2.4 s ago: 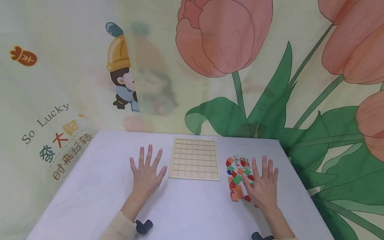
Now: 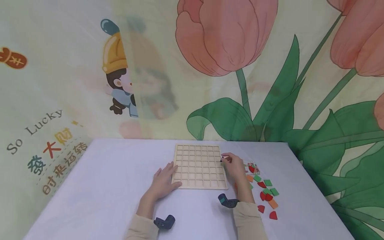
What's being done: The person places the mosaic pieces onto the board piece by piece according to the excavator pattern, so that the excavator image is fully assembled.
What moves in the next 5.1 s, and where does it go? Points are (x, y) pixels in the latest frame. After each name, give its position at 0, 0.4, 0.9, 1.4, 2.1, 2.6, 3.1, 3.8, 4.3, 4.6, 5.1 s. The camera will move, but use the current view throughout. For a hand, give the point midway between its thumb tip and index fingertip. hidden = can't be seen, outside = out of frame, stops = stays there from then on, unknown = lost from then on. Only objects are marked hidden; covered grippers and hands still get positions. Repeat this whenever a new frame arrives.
right hand: (221, 157) (219, 156) (219, 156) (218, 157) (219, 158) (231, 157) (242, 171) (238, 165) (239, 166) (240, 167) (235, 162)

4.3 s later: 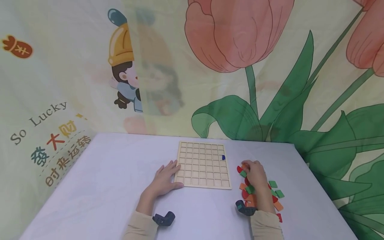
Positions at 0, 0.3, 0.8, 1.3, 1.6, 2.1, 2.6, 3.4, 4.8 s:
orange square tile: (244, 166) (245, 167) (242, 165) (224, 163) stops
right hand: (243, 167) (244, 167) (240, 162) (224, 161) (222, 161) (223, 163) (228, 160) (230, 161) (240, 172)

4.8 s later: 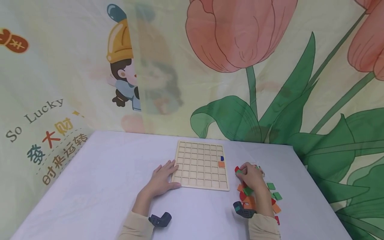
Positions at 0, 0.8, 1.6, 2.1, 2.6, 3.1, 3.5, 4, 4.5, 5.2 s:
green square tile: (240, 173) (215, 158) stops
right hand: (238, 174) (216, 156) (214, 157) (223, 160) (247, 182) (249, 189) (250, 191) (250, 190) stops

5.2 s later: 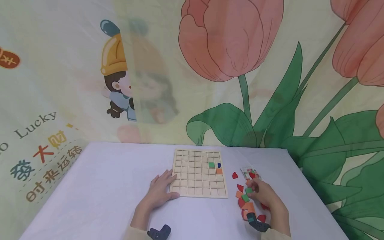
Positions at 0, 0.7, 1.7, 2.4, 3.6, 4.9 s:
green square tile: (248, 191) (243, 183) (212, 169) stops
green square tile: (274, 200) (274, 200) (274, 200) (274, 200) (274, 199) (218, 169)
right hand: (248, 192) (244, 182) (213, 169) (212, 170) (276, 198) (221, 167)

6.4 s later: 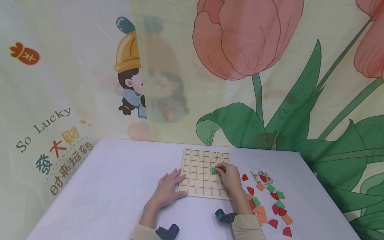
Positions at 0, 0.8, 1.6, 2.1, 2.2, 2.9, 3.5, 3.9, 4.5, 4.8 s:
green square tile: (280, 195) (280, 195) (280, 193) (281, 192) (281, 192) (276, 188) (277, 187) (257, 172) (209, 169) (208, 170)
right hand: (215, 169) (216, 171) (267, 179) (281, 194) (281, 194) (279, 191) (275, 187) (255, 173) (208, 168) (207, 168)

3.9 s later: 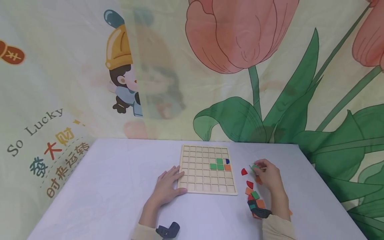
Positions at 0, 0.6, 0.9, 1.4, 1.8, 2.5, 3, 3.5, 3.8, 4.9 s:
green square tile: (255, 167) (207, 166) stops
green square tile: (268, 183) (268, 183) (268, 183) (268, 183) (268, 183) (268, 183) (267, 183) (265, 180) (265, 179) (218, 162)
right hand: (254, 167) (206, 164) (205, 165) (206, 167) (207, 165) (257, 168) (267, 182) (265, 180) (264, 180) (220, 160)

